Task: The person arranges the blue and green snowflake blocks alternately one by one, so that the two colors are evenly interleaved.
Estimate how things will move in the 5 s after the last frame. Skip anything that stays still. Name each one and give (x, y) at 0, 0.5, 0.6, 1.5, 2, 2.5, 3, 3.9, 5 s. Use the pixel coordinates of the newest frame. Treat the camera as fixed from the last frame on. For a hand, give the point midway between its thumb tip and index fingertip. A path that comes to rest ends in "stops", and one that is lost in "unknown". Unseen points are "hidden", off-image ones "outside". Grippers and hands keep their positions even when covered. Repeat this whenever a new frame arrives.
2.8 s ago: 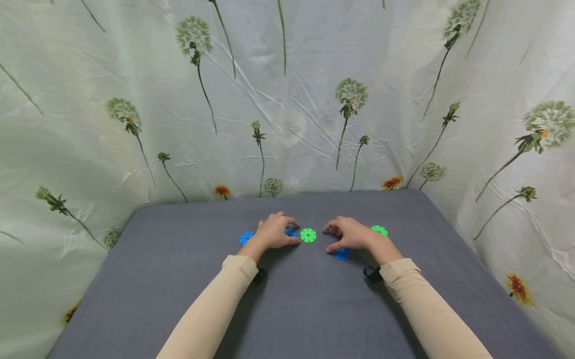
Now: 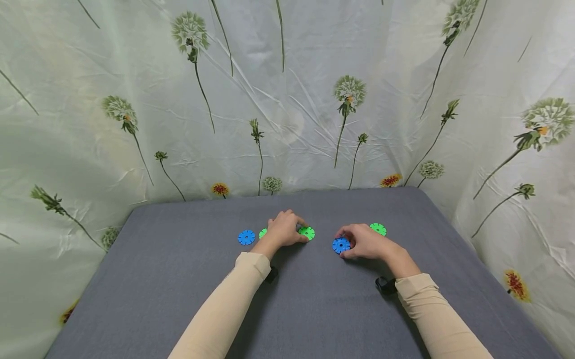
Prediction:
blue snowflake block: (341, 245) (338, 238) (337, 236) (326, 232) stops
left hand: (307, 235) (307, 235) (307, 235) (307, 235) (307, 235) (307, 235) (307, 235) (307, 234) (321, 234)
right hand: (336, 250) (333, 241) (331, 240) (321, 235) stops

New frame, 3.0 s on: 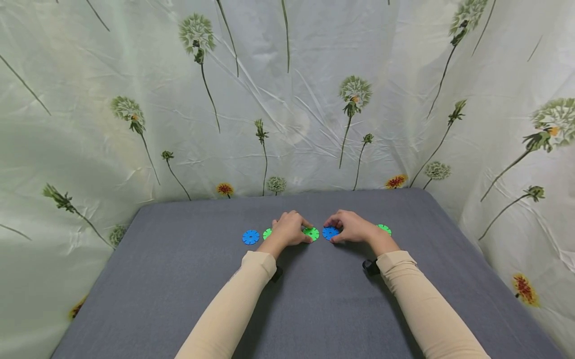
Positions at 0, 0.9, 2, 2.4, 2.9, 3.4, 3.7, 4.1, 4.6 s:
left hand: (312, 236) (311, 235) (325, 234) stops

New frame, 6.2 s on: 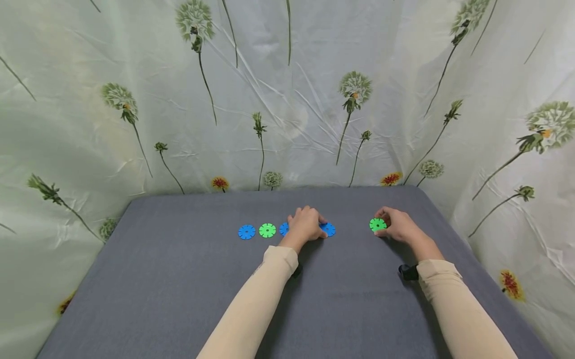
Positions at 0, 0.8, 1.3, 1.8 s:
green snowflake block: (378, 225) (379, 228) (372, 227) (355, 228)
right hand: (375, 227) (375, 231) (367, 229) (349, 230)

